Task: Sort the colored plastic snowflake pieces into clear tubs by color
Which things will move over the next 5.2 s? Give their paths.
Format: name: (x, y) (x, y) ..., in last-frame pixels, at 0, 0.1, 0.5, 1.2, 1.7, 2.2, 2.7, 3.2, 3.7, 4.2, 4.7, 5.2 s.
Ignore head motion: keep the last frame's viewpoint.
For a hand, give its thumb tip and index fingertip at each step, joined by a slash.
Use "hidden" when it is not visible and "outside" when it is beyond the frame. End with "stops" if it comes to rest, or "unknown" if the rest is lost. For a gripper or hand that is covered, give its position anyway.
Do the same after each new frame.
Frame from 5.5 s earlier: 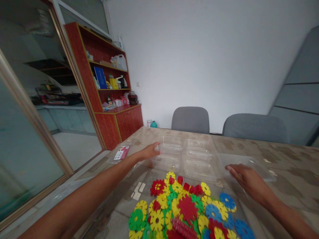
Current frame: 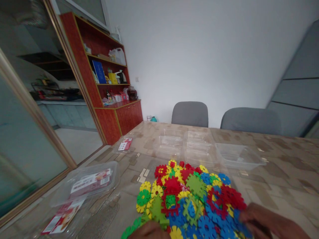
small clear plastic tub: (200, 153) (200, 153) (200, 153) (203, 154) (208, 155) (221, 158) (223, 158) (200, 154) stops

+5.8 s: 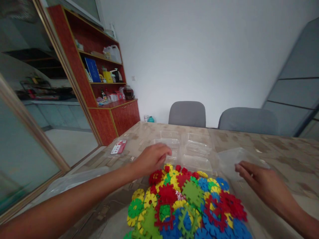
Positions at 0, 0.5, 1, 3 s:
large clear plastic tub: (241, 162) (251, 168) (249, 172) (249, 172)
left hand: (165, 155)/(170, 157) (172, 184)/(174, 176) (171, 178)/(174, 171) (174, 148)/(174, 145)
right hand: (233, 167)/(234, 173) (247, 185)/(236, 174) (223, 184)/(216, 179) unknown

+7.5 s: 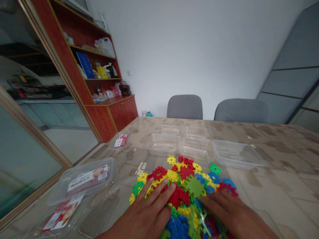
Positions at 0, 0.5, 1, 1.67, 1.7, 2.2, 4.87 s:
lime green square gear pieces: (194, 186) (194, 186) (194, 186) (198, 188) (197, 188) (201, 197) (165, 147)
left hand: (155, 216)/(168, 215) (158, 166)/(166, 155) (161, 150)/(164, 152) (169, 183)/(168, 185) (169, 195)/(168, 195) (165, 231)/(167, 233) (177, 178)/(181, 175)

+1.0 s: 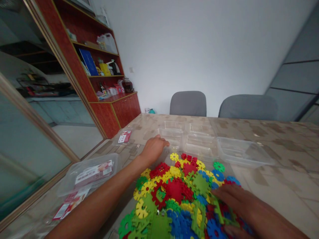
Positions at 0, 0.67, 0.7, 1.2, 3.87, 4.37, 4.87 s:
lime green square gear pieces: (201, 185) (201, 185) (201, 185) (205, 194) (168, 143) stops
red square gear piece: (175, 190) (175, 190) (175, 190) (175, 190) (175, 190) (175, 190) (185, 195)
left hand: (164, 147)/(167, 149) (172, 179)/(171, 181) (172, 191)/(170, 191) (168, 226)/(170, 227) (179, 174)/(184, 172) (170, 189)/(178, 181) (182, 204)/(183, 197)
right hand: (228, 219)/(210, 194) (208, 194)/(196, 173) (208, 194)/(196, 174) (219, 204)/(206, 179) unknown

